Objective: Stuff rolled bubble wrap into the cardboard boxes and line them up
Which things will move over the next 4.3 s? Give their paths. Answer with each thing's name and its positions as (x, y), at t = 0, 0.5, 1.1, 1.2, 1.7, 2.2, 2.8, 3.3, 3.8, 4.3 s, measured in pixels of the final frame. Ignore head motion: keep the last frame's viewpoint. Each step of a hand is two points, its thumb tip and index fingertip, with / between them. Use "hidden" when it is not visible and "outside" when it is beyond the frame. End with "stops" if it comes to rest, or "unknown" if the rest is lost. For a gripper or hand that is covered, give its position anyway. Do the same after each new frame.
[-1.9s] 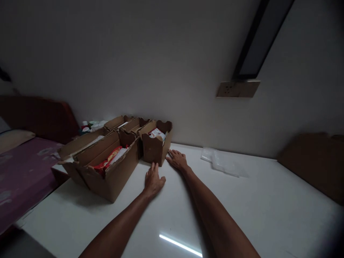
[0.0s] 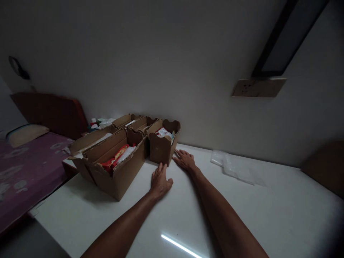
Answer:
cardboard box with white carton inside: (327, 168) (327, 168) (327, 168) (327, 168) (327, 168) (327, 168) outside outside outside hidden
left hand: (169, 180)/(165, 165) (168, 179)/(165, 164) (165, 178)/(167, 171) (166, 181)/(168, 173) outside outside outside outside outside outside/(277, 243)
right hand: (173, 157)/(174, 150) (173, 156)/(173, 149) (211, 205)/(204, 190) (246, 223)/(236, 205) outside/(321, 238) outside outside outside outside unknown

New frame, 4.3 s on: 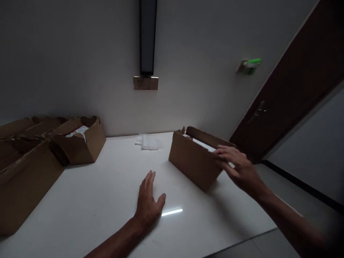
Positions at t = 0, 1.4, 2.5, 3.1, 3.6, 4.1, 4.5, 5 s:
cardboard box with white carton inside: (199, 158) (119, 164) (122, 161) (127, 149) (129, 149) (129, 149) (128, 148) (140, 142)
bubble wrap strip: hidden (156, 143) (174, 193) (168, 210) (172, 208) (144, 228) (136, 228) (136, 228)
left hand: (160, 194)/(154, 173) (108, 179)/(100, 168) (108, 179)/(101, 168) (117, 166)/(111, 160) (151, 234)/(160, 220) outside (117, 168)/(109, 157) (128, 163)/(117, 153)
right hand: (216, 158)/(212, 159) (160, 155)/(157, 145) (182, 183)/(176, 184) (151, 158)/(147, 154) (183, 169)/(179, 166) (146, 173)/(143, 166) (148, 162)/(149, 152) (156, 157)/(158, 148)

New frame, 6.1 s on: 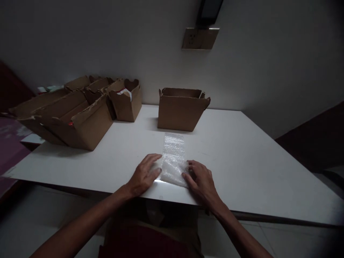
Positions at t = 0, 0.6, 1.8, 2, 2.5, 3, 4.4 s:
cardboard box with white carton inside: (181, 110) (181, 110) (181, 110) (181, 110) (181, 110) (181, 110) (190, 143)
bubble wrap strip: (174, 162) (172, 159) (168, 164) (165, 173) (166, 173) (173, 176) (264, 141)
left hand: (159, 169)/(163, 156) (166, 180)/(169, 181) (155, 172)/(152, 157) (155, 181)/(157, 162) (158, 173)/(155, 154) (166, 173)/(167, 172) (161, 142)/(167, 145)
right hand: (184, 172)/(185, 168) (183, 181)/(176, 178) (176, 174)/(171, 169) (172, 175)/(169, 172) (169, 172)/(170, 165) (177, 175)/(175, 170) (270, 138)/(265, 133)

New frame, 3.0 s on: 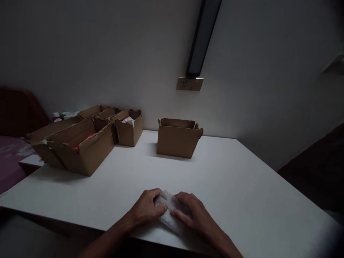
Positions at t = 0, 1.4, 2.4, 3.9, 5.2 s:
cardboard box with white carton inside: (178, 139) (184, 174) (181, 180) (179, 172) (113, 148)
bubble wrap strip: (169, 211) (253, 174) (211, 175) (201, 162) (122, 128)
left hand: (163, 207)/(163, 206) (157, 171)/(162, 175) (155, 179)/(161, 181) (154, 189)/(149, 164) (112, 188)/(107, 173)
right hand: (174, 209)/(173, 202) (257, 172)/(254, 165) (216, 175)/(206, 170) (204, 195)/(202, 188) (125, 175)/(124, 162)

